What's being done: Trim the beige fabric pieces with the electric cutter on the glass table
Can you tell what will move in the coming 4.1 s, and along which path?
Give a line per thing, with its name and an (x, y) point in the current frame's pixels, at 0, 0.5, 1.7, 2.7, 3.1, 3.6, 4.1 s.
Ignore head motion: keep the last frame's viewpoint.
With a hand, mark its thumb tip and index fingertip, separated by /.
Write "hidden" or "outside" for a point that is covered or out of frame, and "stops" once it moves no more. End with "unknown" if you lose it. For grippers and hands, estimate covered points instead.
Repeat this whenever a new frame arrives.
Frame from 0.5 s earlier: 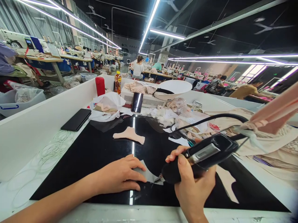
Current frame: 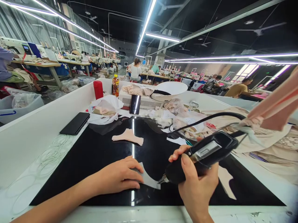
black electric cutter: (201, 157) (196, 141) (205, 133) stops
sheer mesh fabric piece: (145, 178) (141, 176) (128, 135) hidden hidden hidden hidden
sheer mesh fabric piece: hidden hidden hidden hidden hidden (191, 179) (193, 147)
left hand: (139, 188)/(145, 187) (134, 172)/(137, 170) (127, 132)/(126, 133) (136, 145)/(136, 148) (172, 191)/(176, 196) (182, 198)/(186, 194) (187, 198)/(182, 193)
right hand: (181, 151)/(194, 145) (181, 149)/(198, 135) (133, 133)/(131, 136) (169, 186)/(165, 188) (198, 199)/(191, 190) (198, 186)/(193, 185) (208, 140)/(204, 142)

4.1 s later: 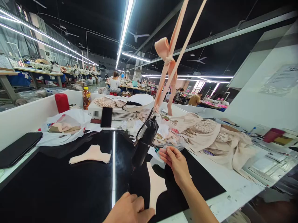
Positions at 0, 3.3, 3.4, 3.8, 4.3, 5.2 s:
sheer mesh fabric piece: (157, 156) (104, 202) stops
sheer mesh fabric piece: hidden (172, 164) (172, 164) (173, 164) (173, 164) (188, 167)
right hand: (167, 147)/(167, 149) (173, 172)/(176, 168) (173, 173)/(176, 168) (174, 172)/(177, 168) (175, 171)/(177, 167) (194, 164)/(193, 162)

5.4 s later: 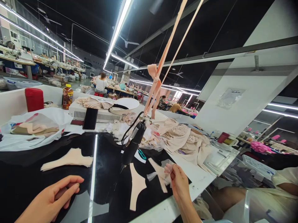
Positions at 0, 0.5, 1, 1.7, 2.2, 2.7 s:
sheer mesh fabric piece: (167, 169) (163, 173) (161, 176) (180, 178) (148, 202) (116, 218)
sheer mesh fabric piece: (156, 175) (155, 177) (155, 178) (157, 182) stops
left hand: (79, 183)/(80, 182) (81, 185)/(81, 183) (136, 199)/(152, 189) (145, 190)/(153, 187) (152, 212)/(152, 197) (114, 191)/(117, 211)
right hand: (172, 163)/(170, 161) (166, 165)/(167, 167) (165, 171)/(163, 173) (186, 173)/(183, 174) (153, 187)/(149, 192) (123, 205)/(122, 214)

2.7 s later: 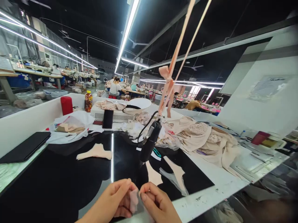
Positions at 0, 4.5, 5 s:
sheer mesh fabric piece: (136, 202) (119, 205) (111, 198)
left hand: (134, 179)/(137, 197) (114, 187)/(115, 188) (114, 191)/(108, 198)

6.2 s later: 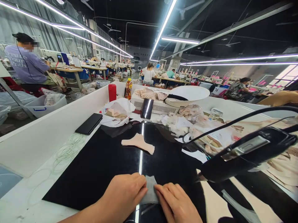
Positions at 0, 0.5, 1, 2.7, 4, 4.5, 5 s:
black electric cutter: (247, 153) (247, 153) (247, 153) (242, 151) (194, 149) (190, 149) (185, 149)
sheer mesh fabric piece: (150, 191) (150, 192) (149, 191) (160, 199) stops
left hand: (142, 187)/(142, 192) (142, 188)/(141, 192) (141, 180)/(140, 189) (161, 212)/(155, 196) (163, 214)/(154, 196) stops
right hand: (161, 193)/(154, 188) (161, 193)/(154, 188) (160, 194)/(155, 188) (214, 152)/(226, 146) (175, 149)/(184, 143) (172, 150)/(179, 141) (168, 149)/(176, 141)

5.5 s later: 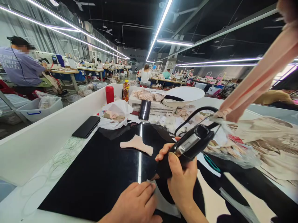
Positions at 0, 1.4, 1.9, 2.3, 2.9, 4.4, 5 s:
black electric cutter: (185, 150) (242, 179) (237, 178) (235, 179) (239, 187) (172, 170) (172, 171)
sheer mesh fabric piece: (161, 201) (165, 199) (164, 199) (164, 198) (164, 199) (135, 208) (133, 206)
left hand: (164, 214)/(155, 198) (162, 218)/(163, 199) (161, 218)/(162, 198) (162, 218)/(162, 199) (162, 217)/(163, 199) (119, 199)/(128, 199) (119, 199)/(130, 202)
right hand: (169, 149)/(176, 142) (208, 175)/(216, 166) (207, 175)/(215, 166) (207, 174)/(213, 167) (210, 181)/(215, 173) (149, 173)/(155, 161) (151, 178)/(157, 162)

